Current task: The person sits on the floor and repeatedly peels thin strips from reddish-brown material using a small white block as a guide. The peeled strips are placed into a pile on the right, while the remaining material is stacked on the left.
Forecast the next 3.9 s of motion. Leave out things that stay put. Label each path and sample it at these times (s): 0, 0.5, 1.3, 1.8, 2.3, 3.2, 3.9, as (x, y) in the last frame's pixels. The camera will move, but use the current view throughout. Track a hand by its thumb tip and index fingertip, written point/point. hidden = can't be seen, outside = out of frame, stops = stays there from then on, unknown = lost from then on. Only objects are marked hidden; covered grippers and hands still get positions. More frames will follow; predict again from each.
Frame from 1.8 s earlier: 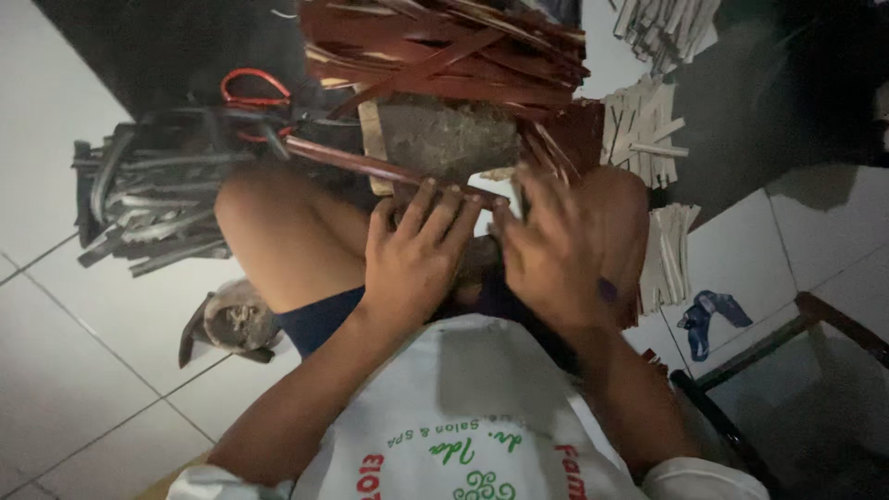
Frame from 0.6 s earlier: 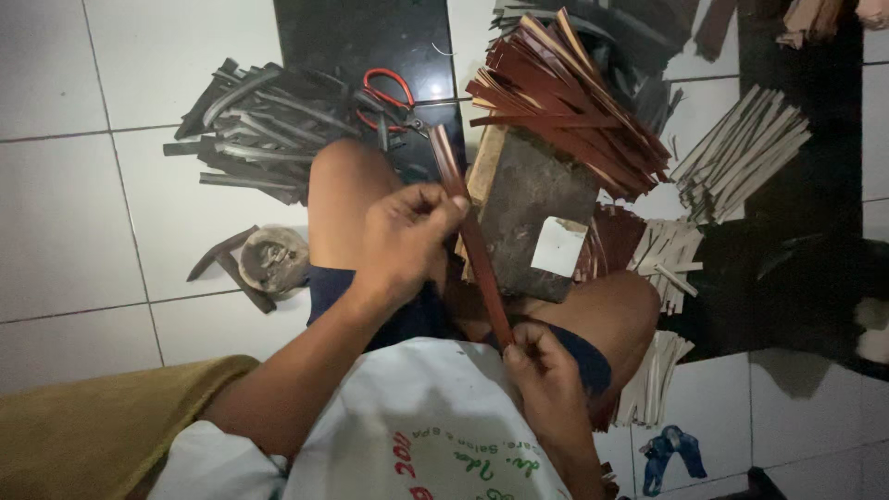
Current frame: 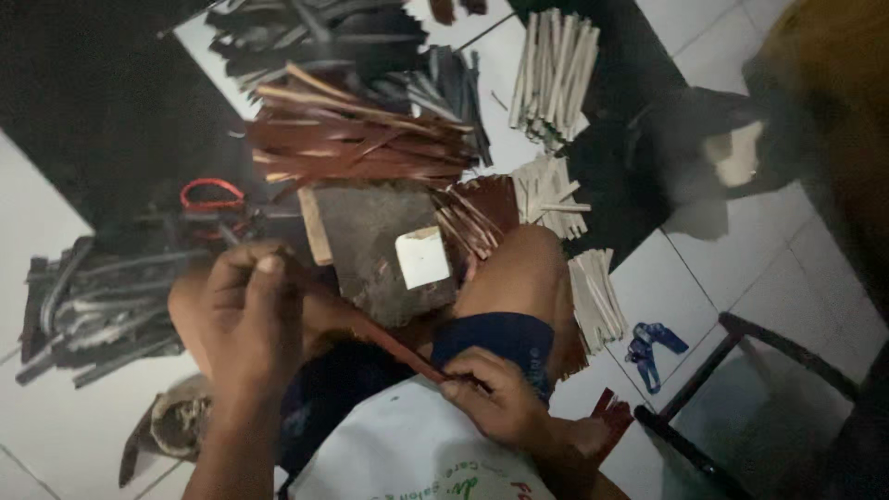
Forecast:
reddish-brown strip: (354, 319) (480, 245) (667, 66) hidden hidden hidden hidden
black plastic bag: (715, 144) (715, 144) (816, 82) (788, 157) (744, 195) (725, 155) (725, 155)
reddish-brown strip: hidden hidden hidden hidden hidden (471, 150) (473, 238)
black foam strip: hidden hidden hidden hidden hidden outside (466, 186)
left hand: (272, 264)/(284, 260) (368, 239)/(352, 191) (366, 212)/(363, 194) (380, 192)/(370, 175) (425, 116)/(418, 82) (443, 191)/(436, 168) (480, 263)/(493, 240)
right hand: (448, 387)/(445, 377) (529, 311)/(522, 298) (836, 75)/(786, 108) (799, 152)/(830, 161) (766, 187)/(792, 183) outside (525, 213)/(503, 208)

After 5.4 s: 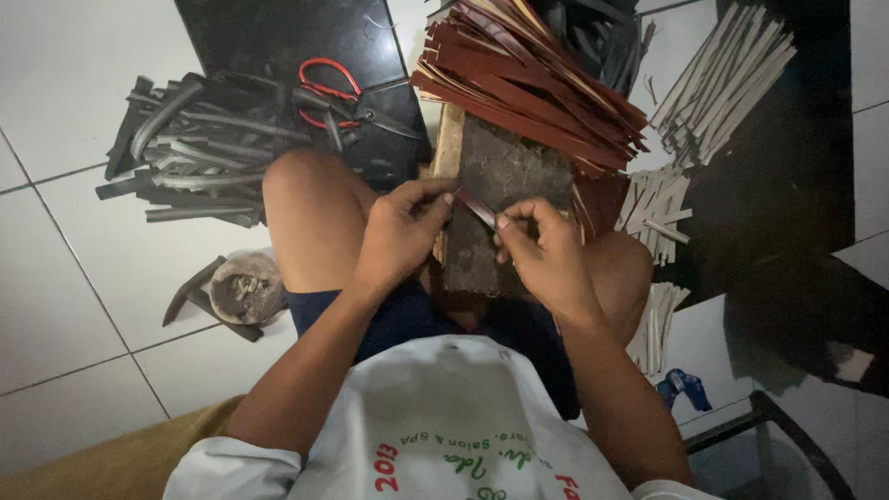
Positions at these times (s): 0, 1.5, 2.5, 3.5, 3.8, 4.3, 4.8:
reddish-brown strip: (500, 225) (518, 242) (516, 229) (513, 226) (500, 207) (495, 208) (493, 203)
left hand: (449, 200)/(452, 185) (461, 209)/(462, 193) (470, 243)/(493, 211) (484, 249)/(505, 215) (485, 238)/(502, 206) (489, 237)/(506, 205) (510, 257)/(534, 224)
right hand: (498, 220)/(498, 221) (510, 234)/(523, 237) (513, 223)/(526, 218) (524, 231)/(537, 224) (506, 214)/(527, 209) (545, 238)/(547, 235) (540, 232)/(549, 230)

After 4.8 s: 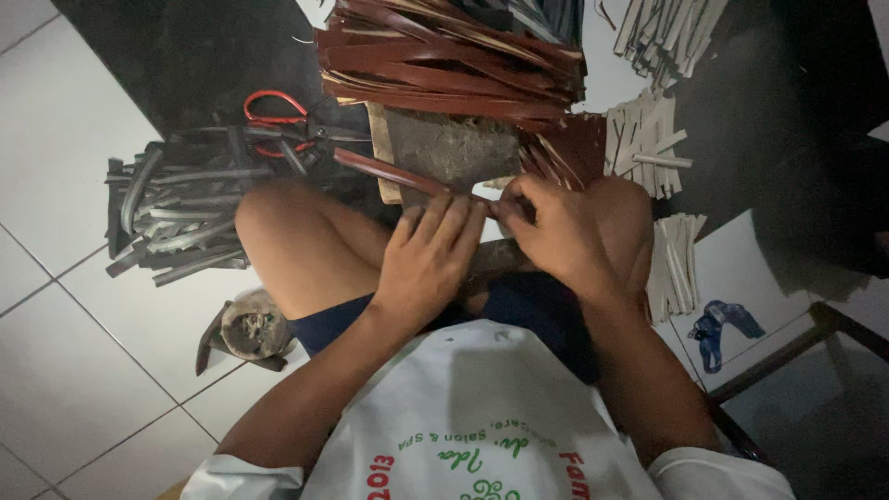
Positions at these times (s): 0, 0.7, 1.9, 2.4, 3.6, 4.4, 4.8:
reddish-brown strip: (436, 190) (422, 182) (422, 185) (439, 202) (473, 201) (490, 243) (731, 96)
left hand: (465, 241)/(479, 201) (463, 236)/(483, 200) (481, 252)/(493, 215) (489, 257)/(487, 255) (471, 232)/(476, 219) (475, 149)/(471, 138) (408, 202)/(417, 192)
right hand: (495, 206)/(505, 200) (513, 209)/(517, 203) (514, 215)/(528, 195) (508, 269)/(503, 269) (508, 322)/(500, 311) (508, 331)/(506, 324) (696, 190)/(692, 173)

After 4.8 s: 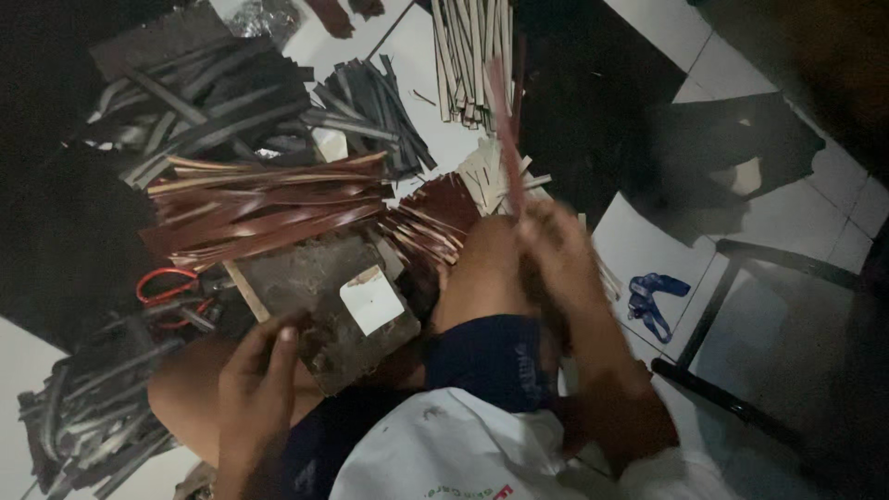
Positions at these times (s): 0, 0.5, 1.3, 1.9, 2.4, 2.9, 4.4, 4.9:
black foam strip: hidden hidden (145, 106) (136, 123) (294, 311) (328, 312) (306, 298) hidden
reddish-brown strip: hidden hidden hidden hidden hidden (175, 157) (330, 295) (328, 295)
left hand: (291, 334)/(300, 318) (260, 355)/(256, 347) (209, 345)/(211, 326) (220, 348)/(223, 329) (237, 318)/(205, 293) (269, 308)/(232, 290) (259, 290)/(249, 277) (256, 296)/(248, 281)
right hand: (521, 223)/(517, 208) (429, 199)/(428, 181) (174, 108)/(148, 77) (163, 114)/(160, 98) (328, 323)/(327, 303) (183, 156)/(172, 136) (339, 296)/(335, 290) (338, 291)/(338, 287)

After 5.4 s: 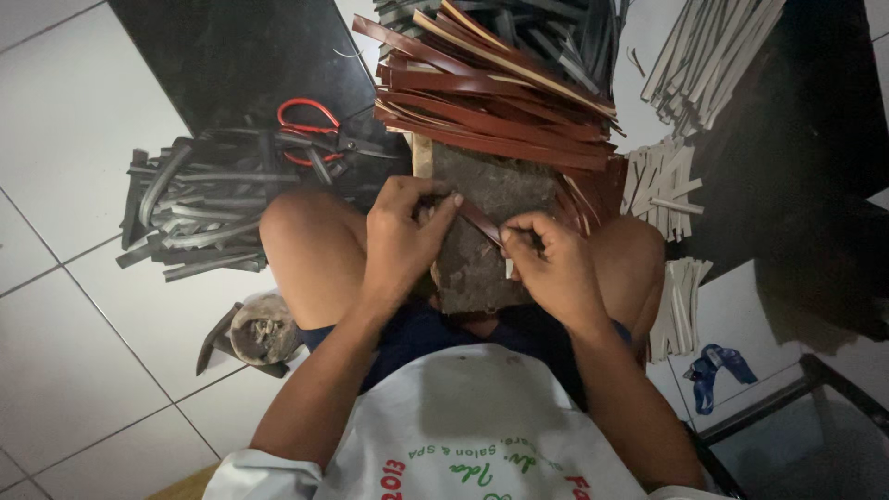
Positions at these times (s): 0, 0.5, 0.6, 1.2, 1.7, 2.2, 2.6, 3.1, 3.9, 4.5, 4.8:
reddish-brown strip: (500, 236) (505, 245) (508, 248) (513, 252) (493, 236) (496, 235) (496, 234) (463, 218) stops
left hand: (455, 199)/(442, 184) (452, 203)/(443, 186) (451, 215)/(460, 198) (472, 260)/(479, 232) (458, 255)/(471, 218) (462, 253)/(480, 218) (471, 259)/(500, 229) (472, 258)/(483, 227) (475, 263)/(489, 229) (505, 285)/(522, 254) (509, 290)/(531, 261)
right hand: (503, 234)/(501, 234) (512, 243)/(524, 239) (513, 247)/(525, 247) (510, 250)/(525, 251) (482, 223)/(501, 223) (523, 253)/(533, 242) (519, 252)/(531, 248) (490, 230)/(510, 225) (530, 258)/(541, 256) (553, 276)/(559, 269) (550, 278)/(558, 271)

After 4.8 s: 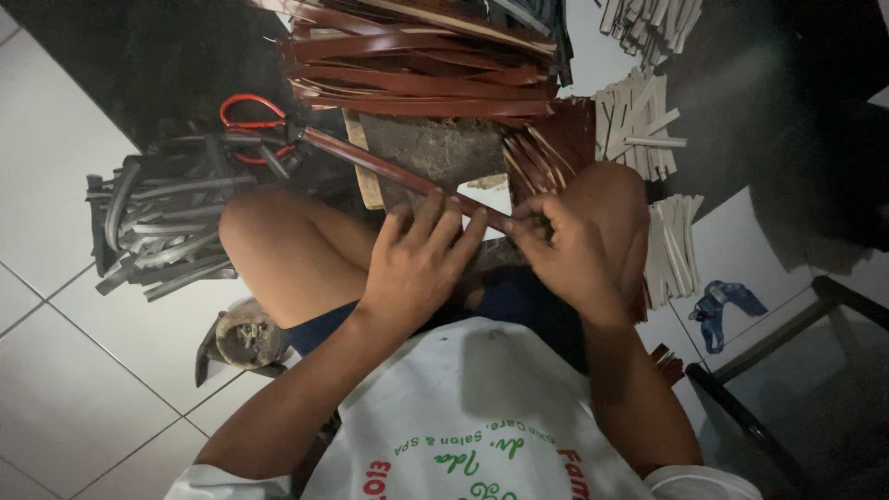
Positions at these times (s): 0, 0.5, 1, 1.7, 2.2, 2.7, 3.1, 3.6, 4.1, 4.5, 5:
reddish-brown strip: (406, 178) (408, 178) (423, 188) (418, 219) (427, 273) (475, 252) (748, 47) hidden hidden hidden hidden
black foam strip: hidden hidden hidden hidden hidden hidden hidden outside outside (445, 190) (465, 193)
left hand: (461, 245)/(477, 209) (473, 268)/(490, 213) (471, 276)/(480, 249) (440, 258)/(442, 262) (359, 198)/(373, 199) (314, 203)/(346, 170) (354, 226)/(363, 213) (357, 217)/(363, 200) (335, 211)/(340, 194) (405, 200)/(385, 157) (430, 202)/(421, 159)
right hand: (509, 226)/(518, 217) (506, 220)/(519, 211) (507, 240)/(511, 220) (496, 316)/(485, 312) (499, 364)/(494, 353) (548, 318)/(546, 304) (746, 105)/(767, 103) outside outside (479, 211)/(487, 192) outside

